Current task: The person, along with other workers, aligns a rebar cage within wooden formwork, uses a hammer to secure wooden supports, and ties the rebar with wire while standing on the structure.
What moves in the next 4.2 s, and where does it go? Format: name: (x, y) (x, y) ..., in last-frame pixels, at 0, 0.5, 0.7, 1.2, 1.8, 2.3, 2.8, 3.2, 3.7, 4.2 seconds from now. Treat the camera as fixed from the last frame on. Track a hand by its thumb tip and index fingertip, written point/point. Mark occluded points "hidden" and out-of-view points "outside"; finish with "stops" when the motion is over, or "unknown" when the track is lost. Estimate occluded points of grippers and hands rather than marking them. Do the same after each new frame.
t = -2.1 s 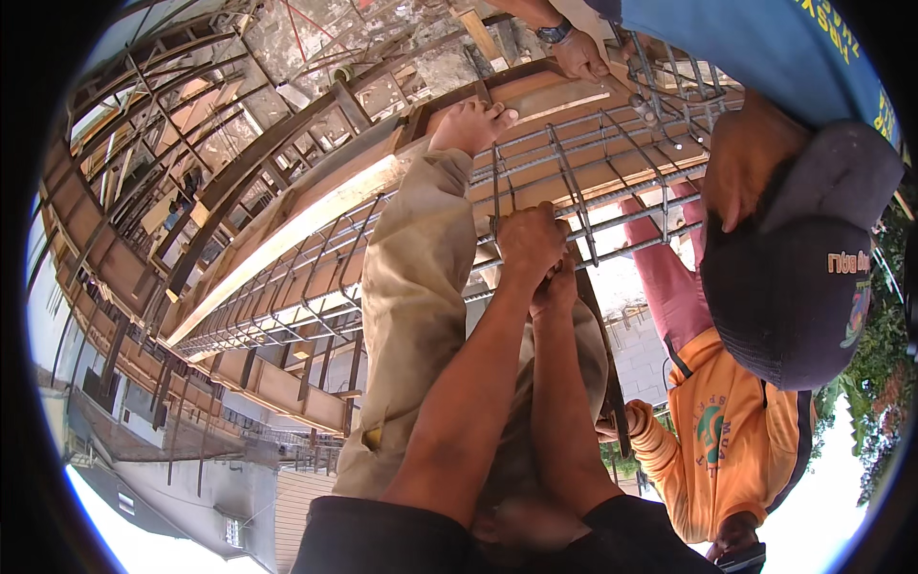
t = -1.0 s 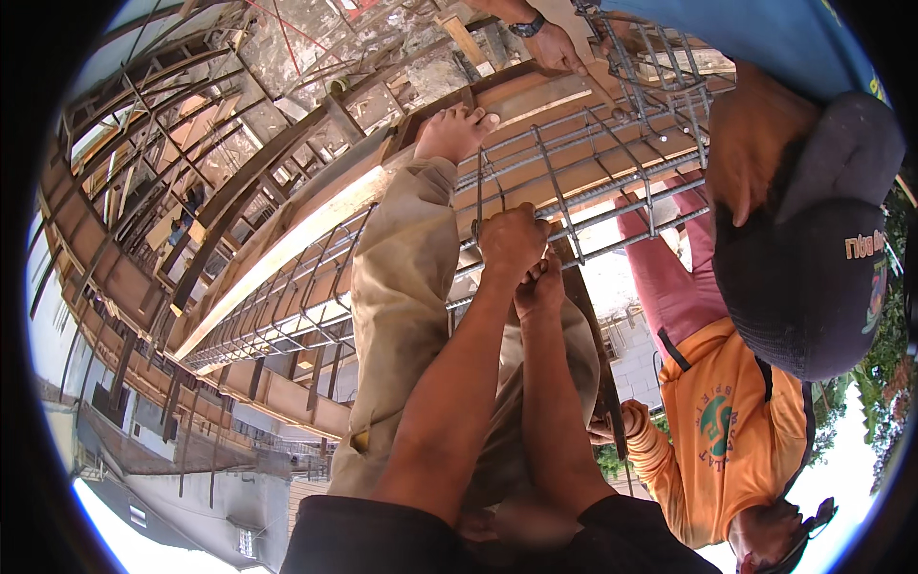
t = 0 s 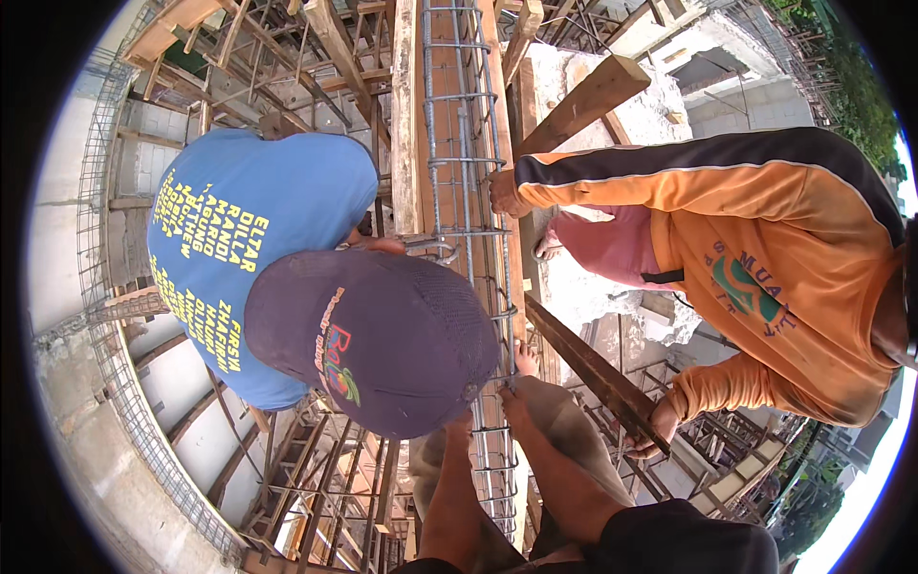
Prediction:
long steel rebar cage: (473, 237) (469, 211) (450, 197) (464, 281) (468, 339) (467, 355) (467, 350) stops
left hand: (464, 394)/(451, 386) (463, 401)/(462, 401) (456, 408)/(453, 406) (460, 410)/(457, 414) (459, 415)/(460, 415) (456, 408)/(463, 408) (456, 406)/(457, 410) (459, 402)/(460, 408) (458, 404)/(461, 402) (451, 405)/(455, 401)
right hand: (504, 358)/(504, 360) (505, 368)/(504, 372) (502, 348)/(501, 351) (499, 402)/(499, 408) (496, 404)/(494, 410) (501, 401)/(494, 407) (497, 403)/(493, 408) (499, 399)/(495, 406) (501, 399)/(496, 406) (491, 400)/(488, 406)

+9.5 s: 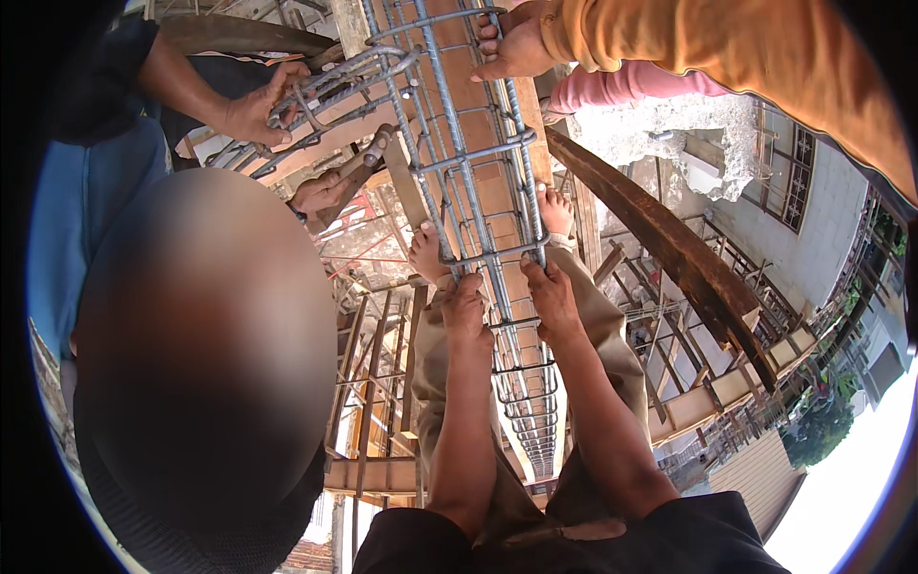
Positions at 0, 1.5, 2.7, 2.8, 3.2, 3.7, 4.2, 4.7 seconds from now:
long steel rebar cage: (480, 194) (476, 199) (477, 193) (480, 191) (471, 193) (474, 193) (483, 194) (492, 176)
right hand: (525, 264)/(519, 269) (523, 261)/(524, 272) (527, 261)/(522, 266) (528, 260)/(522, 265) (524, 261)/(518, 267) (522, 261)/(521, 266) (525, 257)/(525, 269) (539, 253)/(535, 258)

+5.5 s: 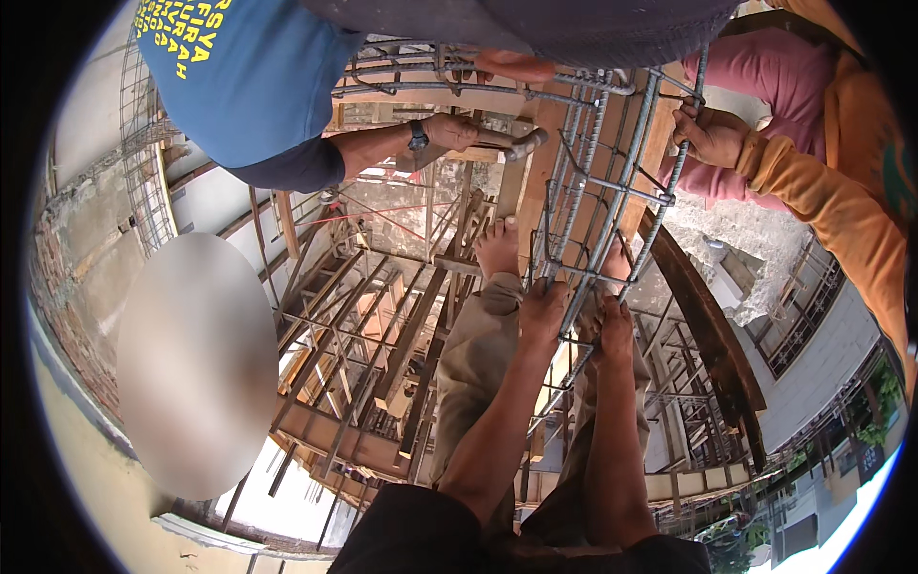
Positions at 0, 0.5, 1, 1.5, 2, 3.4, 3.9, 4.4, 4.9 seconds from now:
long steel rebar cage: (595, 208) (590, 220) (600, 194) (602, 193) (590, 187) (590, 172) stops
left hand: (560, 283)/(560, 293) (558, 283)/(559, 292) (554, 278)/(555, 284) (558, 276)/(559, 278) (552, 261)/(551, 267) (537, 367)/(521, 325) (506, 409)/(461, 390) (491, 388)/(456, 373) (498, 390)/(461, 379)
right hand: (608, 293)/(601, 292) (603, 294)/(599, 293) (598, 288)/(596, 290) (599, 280)/(600, 291) (588, 271)/(584, 274) (603, 445)/(627, 417) (602, 429)/(625, 407) (612, 419)/(636, 396) (607, 422)/(629, 402)

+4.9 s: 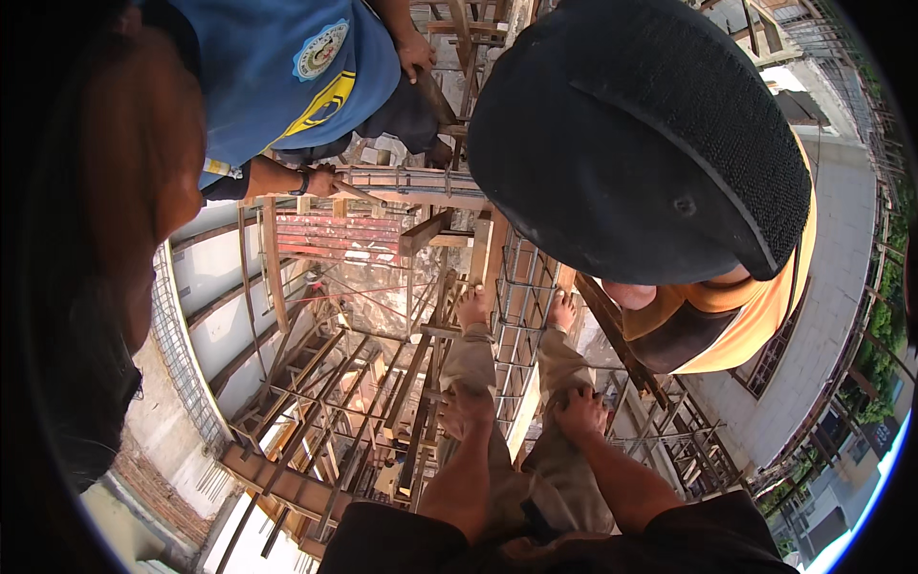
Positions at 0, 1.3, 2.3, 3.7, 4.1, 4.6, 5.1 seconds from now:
left hand: (481, 386)/(456, 384) (479, 399)/(455, 393) (472, 400)/(449, 394) (484, 399)/(460, 394) (477, 407)/(451, 399) (474, 425)/(447, 415) (468, 424)/(445, 414)
right hand: (559, 406)/(574, 393) (559, 411)/(574, 395) (555, 417)/(569, 398) (566, 416)/(580, 400) (551, 424)/(565, 411) (544, 442)/(557, 428) (545, 442)/(556, 427)

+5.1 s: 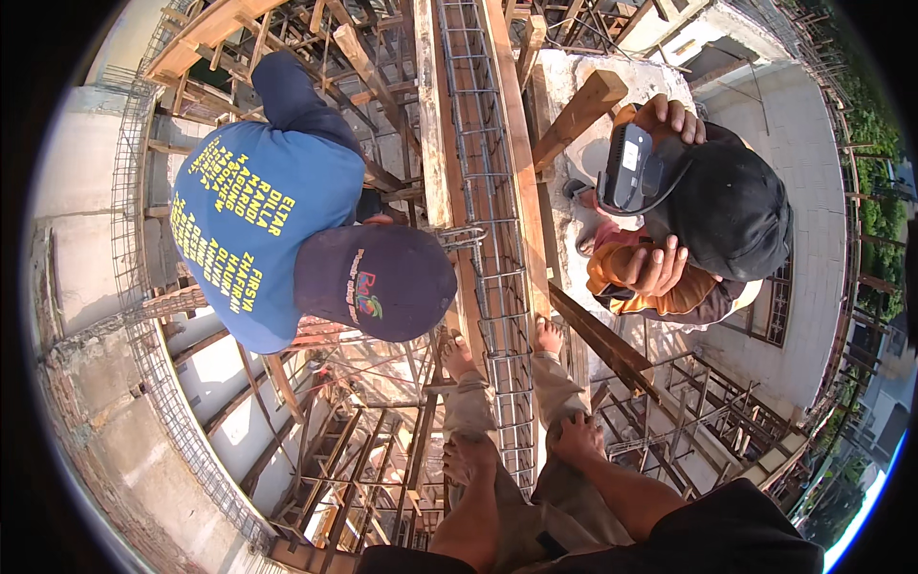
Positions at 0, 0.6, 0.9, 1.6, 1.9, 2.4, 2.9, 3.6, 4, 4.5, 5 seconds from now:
left hand: (477, 440)/(454, 437) (471, 415)/(445, 414) (464, 413)/(441, 409) (455, 438)/(430, 435) (459, 446)/(436, 441) (460, 446)/(435, 441) (466, 445)/(439, 442) (460, 442)/(435, 438) (464, 431)/(438, 428) (475, 421)/(448, 423) (475, 412)/(449, 412)
right hand: (557, 440)/(565, 423) (534, 431)/(541, 417) (525, 430)/(534, 419) (524, 442)/(532, 428) (533, 448)/(540, 432) (536, 450)/(545, 433) (539, 449)/(550, 430) (536, 444)/(547, 428) (538, 439)/(548, 419) (546, 425)/(556, 410) (547, 421)/(560, 401)

